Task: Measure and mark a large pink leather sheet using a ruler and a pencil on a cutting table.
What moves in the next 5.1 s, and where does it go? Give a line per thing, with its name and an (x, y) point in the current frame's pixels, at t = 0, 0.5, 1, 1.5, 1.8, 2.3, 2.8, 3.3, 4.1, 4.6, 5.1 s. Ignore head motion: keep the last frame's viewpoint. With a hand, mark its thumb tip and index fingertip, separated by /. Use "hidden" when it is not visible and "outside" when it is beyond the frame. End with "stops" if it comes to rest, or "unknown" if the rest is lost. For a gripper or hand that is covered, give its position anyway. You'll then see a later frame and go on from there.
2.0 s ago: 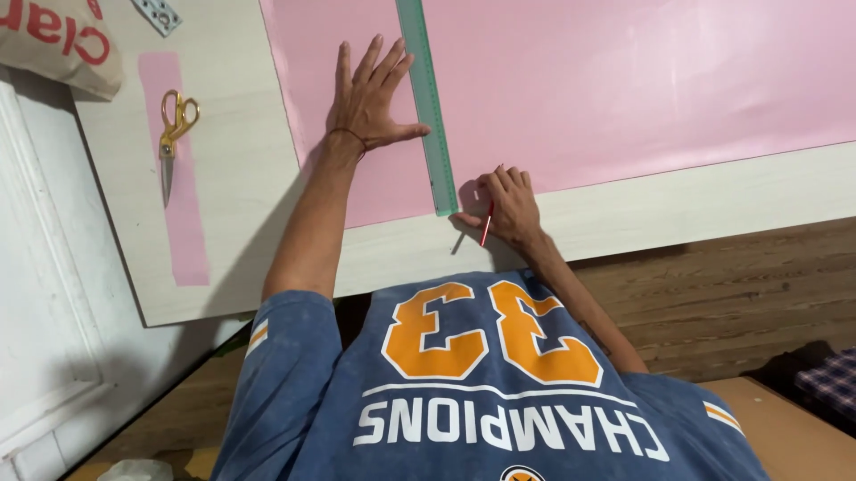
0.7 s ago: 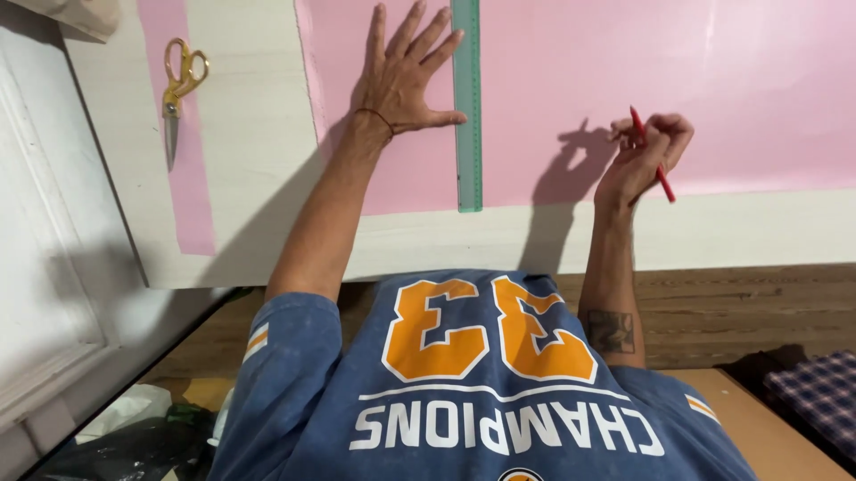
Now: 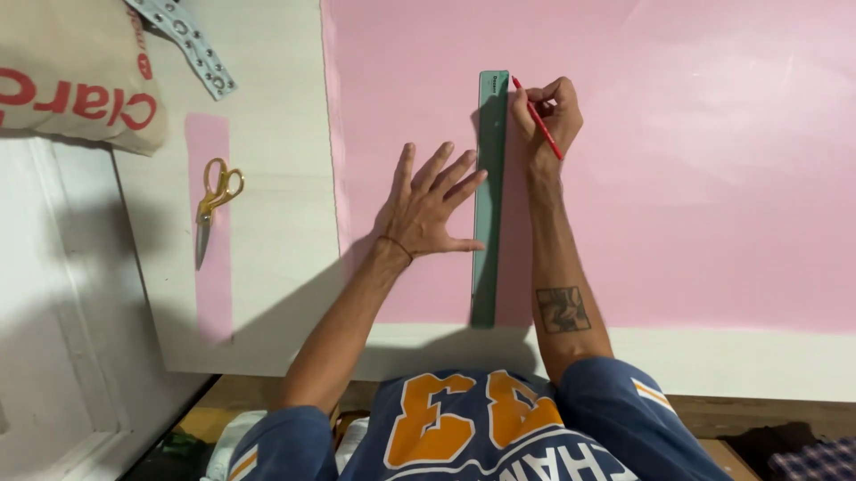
green plastic ruler: (488, 198) (488, 187) (486, 184) (487, 185) (487, 188) (476, 207) (475, 222) (427, 238) (421, 257) stops
red pencil: (538, 119) (529, 111) (529, 111) (528, 109) (527, 108) (549, 205) (535, 320) (475, 360) (457, 369) stops
left hand: (487, 255)/(484, 171) (485, 246)/(483, 163) (481, 240)/(482, 161) (481, 238)/(482, 161) (481, 239)/(484, 160) (466, 244)/(472, 170) (473, 252)/(468, 179) (428, 271)/(420, 197) (427, 234)/(414, 173) stops
right hand: (518, 94)/(534, 101) (512, 81)/(527, 94) (518, 77)/(527, 91) (518, 75)/(526, 89) (516, 77)/(525, 90) (529, 172)/(525, 161) (516, 287)/(515, 276) (446, 346)/(462, 318) (425, 360)/(442, 318) stops

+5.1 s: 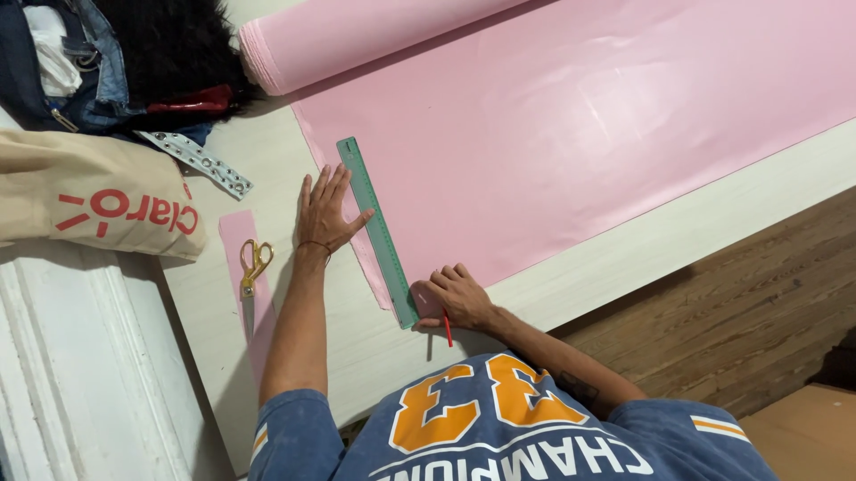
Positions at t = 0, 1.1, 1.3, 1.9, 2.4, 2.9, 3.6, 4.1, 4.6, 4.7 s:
green plastic ruler: (377, 234) (377, 232) (375, 234) (372, 220) (374, 224) (364, 201) stops
red pencil: (448, 326) (445, 325) (444, 325) (443, 312) (442, 315) (440, 297) stops
left hand: (374, 210)/(349, 172) (373, 209)/(348, 170) (370, 210)/(345, 171) (367, 196)/(340, 156) (369, 202)/(342, 161) (361, 185)/(332, 145) unknown
right hand: (417, 325)/(416, 283) (414, 325)/(414, 282) (414, 326)/(413, 284) (413, 311)/(410, 271) (412, 316)/(410, 275) (409, 306)/(420, 262) (412, 298)/(425, 255) stops

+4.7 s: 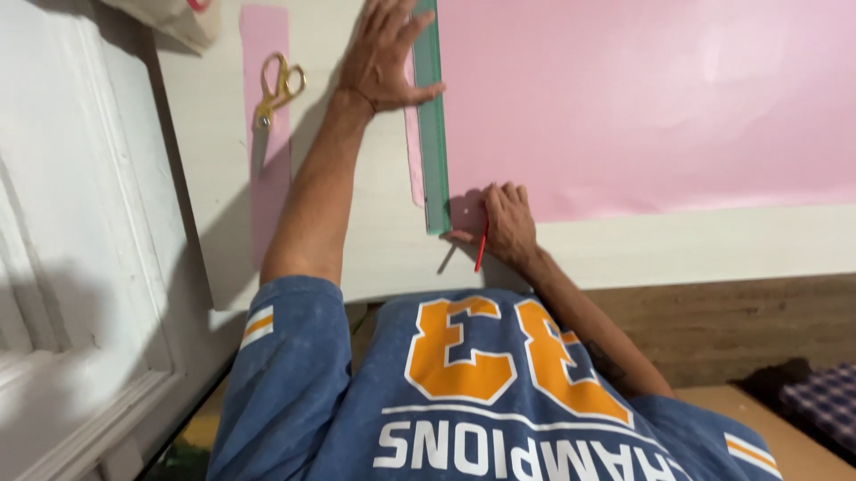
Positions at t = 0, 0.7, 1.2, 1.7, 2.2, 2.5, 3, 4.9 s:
green plastic ruler: (431, 107) (428, 129) (431, 142) (424, 151) (420, 154) (420, 151) (420, 148) hidden
red pencil: (481, 247) (476, 263) (497, 258) (676, 269) (770, 442) (791, 432) outside (650, 177)
left hand: (444, 85)/(432, 12) (440, 108)/(428, 41) (437, 108)/(425, 48) (432, 114)/(419, 55) stops
right hand: (447, 239)/(481, 200) (451, 251)/(474, 220) (462, 250)/(482, 217) (707, 248)/(711, 177) (820, 388)/(791, 341) (807, 369)/outside outside (627, 148)/(613, 155)

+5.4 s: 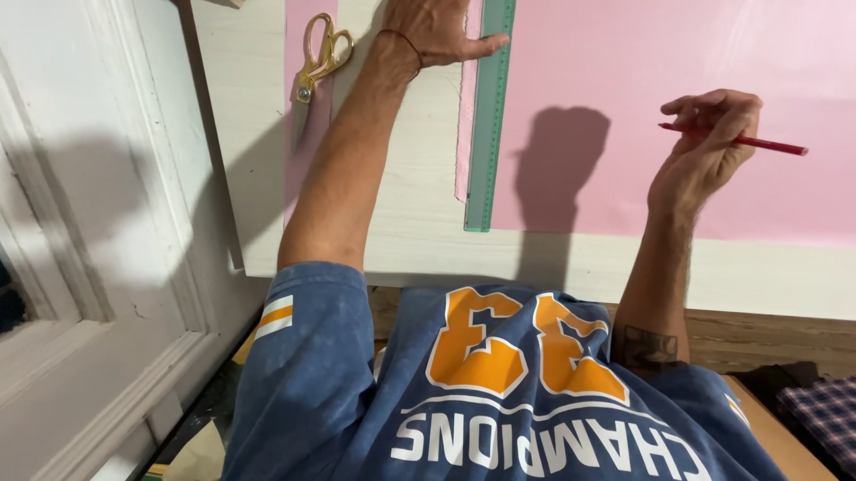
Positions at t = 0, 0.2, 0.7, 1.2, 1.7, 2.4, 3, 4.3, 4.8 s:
green plastic ruler: hidden hidden (482, 83) (482, 83) (480, 69) (479, 66) (482, 82) (600, 111) (688, 104)
red pencil: (734, 138) (713, 132) (625, 32) outside outside outside (616, 16) (639, 334) (650, 378)
right hand: (748, 115)/(706, 104) (729, 111)/(685, 96) (603, 2)/(613, 0) outside outside outside outside (642, 311)/(647, 287) (667, 353)/(668, 334)

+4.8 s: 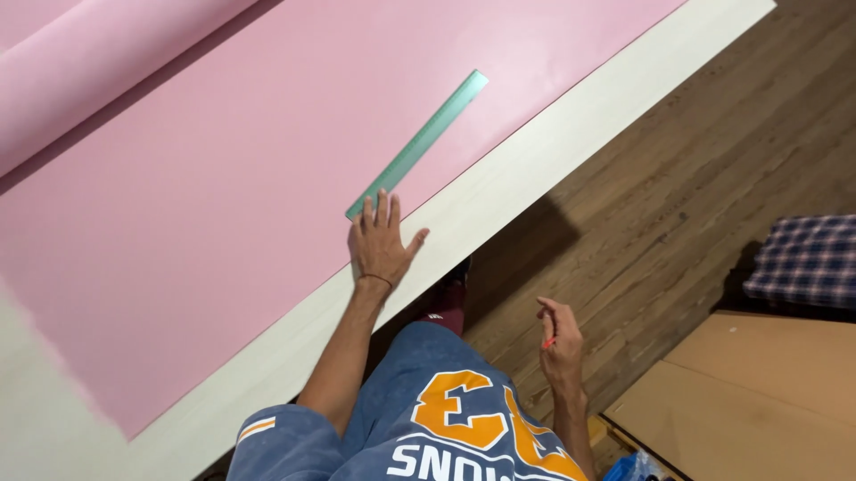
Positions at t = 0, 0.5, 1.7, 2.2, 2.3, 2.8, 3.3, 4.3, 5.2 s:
green plastic ruler: (416, 146) (477, 84) (519, 10) (521, 10) (521, 8) (525, 2) (521, 3) (527, 10) (520, 137)
red pencil: (548, 343) (597, 272) (612, 12) (616, 9) (615, 6) (621, 2) outside outside (634, 120)
left hand: (428, 231)/(394, 200) (481, 166)/(441, 134) (516, 100)/(469, 59) (517, 105)/(469, 60) (517, 104)/(470, 59) (517, 102)/(472, 55) (516, 98)/(468, 52) (523, 106)/(474, 59) (522, 211)/(480, 184)
right hand: (545, 315)/(536, 300) (590, 248)/(581, 222) outside outside outside outside (567, 19)/outside outside (610, 90)/(600, 74)

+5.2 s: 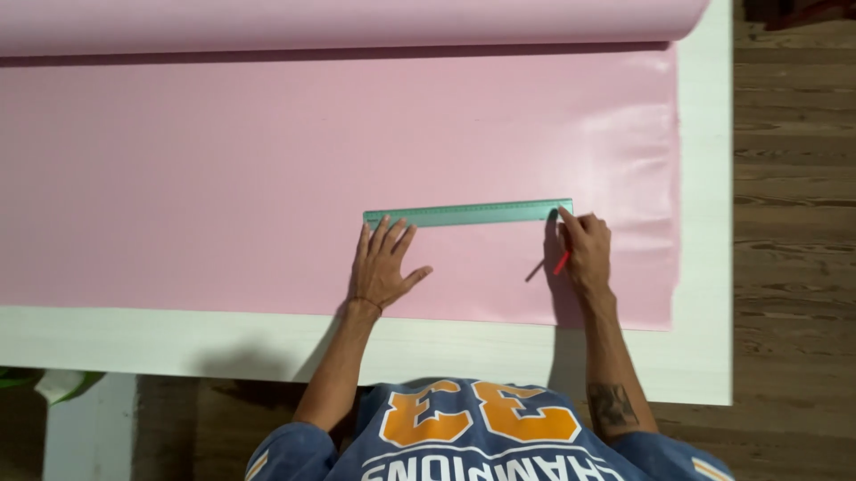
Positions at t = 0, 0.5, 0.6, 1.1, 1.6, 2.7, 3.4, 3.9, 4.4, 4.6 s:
green plastic ruler: (468, 214) (481, 149) (485, 142) (481, 129) (482, 129) (490, 123) (490, 131) (482, 203) (431, 242) (420, 253)
red pencil: (563, 262) (559, 207) (564, 201) (560, 193) (560, 195) (448, 103) (648, 119) (677, 330) (521, 276) (511, 290)
left hand: (431, 271)/(414, 227) (437, 198)/(425, 154) (443, 195)/(430, 148) (442, 186)/(429, 135) (443, 185)/(429, 134) (444, 181)/(429, 138) (449, 190)/(435, 136) (443, 255)/(430, 205) (399, 287)/(380, 251) (392, 302)/(370, 268)
right hand: (559, 227)/(558, 209) (560, 170)/(559, 154) (564, 162)/(565, 147) (564, 155)/(564, 136) (565, 156)/(567, 136) (424, 109)/(434, 104) (633, 121)/(639, 113) (671, 304)/(675, 293) (518, 251)/(513, 244) (512, 261)/(502, 248)

